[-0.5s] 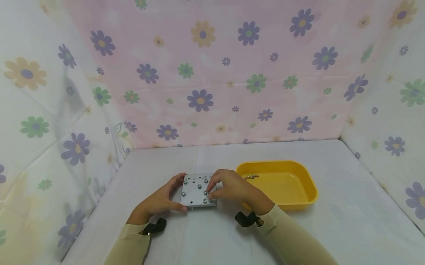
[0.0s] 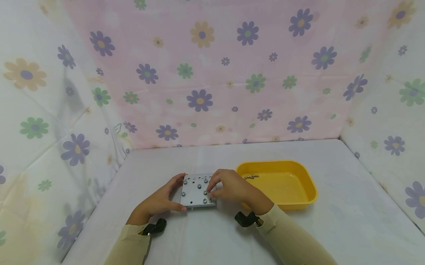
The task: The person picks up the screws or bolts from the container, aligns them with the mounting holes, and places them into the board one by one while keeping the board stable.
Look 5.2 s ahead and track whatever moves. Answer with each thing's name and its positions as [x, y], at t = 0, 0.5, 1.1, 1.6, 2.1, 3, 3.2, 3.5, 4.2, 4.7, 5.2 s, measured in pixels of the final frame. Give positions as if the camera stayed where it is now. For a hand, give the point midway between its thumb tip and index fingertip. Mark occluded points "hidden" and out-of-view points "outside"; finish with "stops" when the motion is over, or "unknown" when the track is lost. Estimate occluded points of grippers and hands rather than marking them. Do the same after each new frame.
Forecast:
right hand: [203, 194] [204, 196] [204, 199] [204, 199] [204, 199] [206, 192] [209, 190] [214, 187] [229, 179] [238, 175] [245, 174]

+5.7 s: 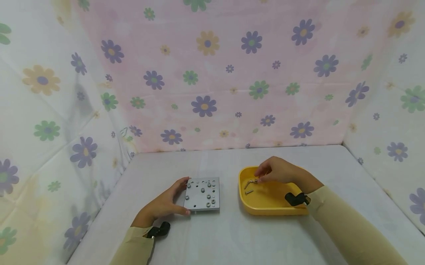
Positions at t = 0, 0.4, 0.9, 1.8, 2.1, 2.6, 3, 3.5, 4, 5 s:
thin silver screw: [250, 192] [250, 192] [250, 192] [248, 194] hidden hidden hidden hidden [247, 180] [235, 173]
right hand: [252, 179] [252, 181] [248, 188] [242, 194] [242, 194] [241, 193] [243, 190] [244, 186] [242, 179] [231, 171]

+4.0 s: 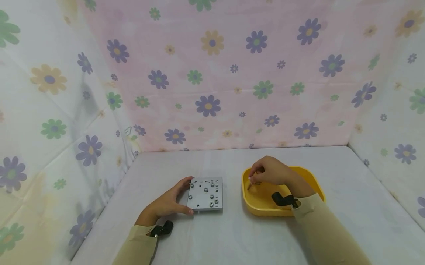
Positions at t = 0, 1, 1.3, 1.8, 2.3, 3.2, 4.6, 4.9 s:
thin silver screw: [250, 180] [239, 174] [230, 177] [222, 180] [213, 184] [202, 194] [197, 201] [196, 202]
right hand: [246, 179] [234, 171] [226, 176] [218, 178] [209, 184] [197, 191] [192, 201] [191, 201]

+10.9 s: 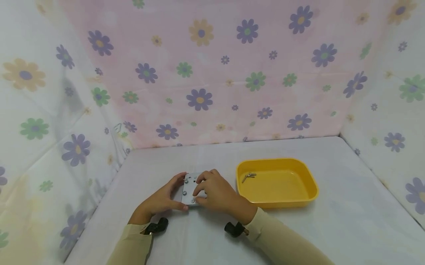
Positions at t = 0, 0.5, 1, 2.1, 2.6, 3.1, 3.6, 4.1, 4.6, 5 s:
right hand: [190, 198] [195, 190] [204, 183] [226, 172] [235, 169] [242, 170] [248, 172] [249, 175] [247, 178] [245, 179]

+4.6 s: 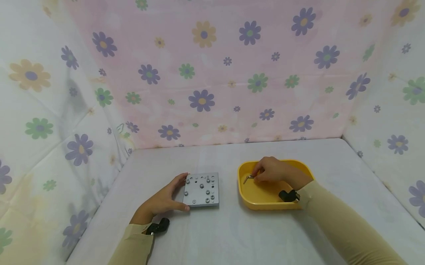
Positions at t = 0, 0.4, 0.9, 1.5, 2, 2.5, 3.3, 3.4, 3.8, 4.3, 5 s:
silver bolt: [252, 177] [250, 178] hidden hidden hidden hidden [239, 168] [238, 169] [232, 172] [224, 179] [215, 186]
right hand: [249, 179] [246, 180] [244, 182] [244, 182] [245, 179] [243, 172] [236, 167] [234, 168] [228, 172] [219, 178] [210, 183]

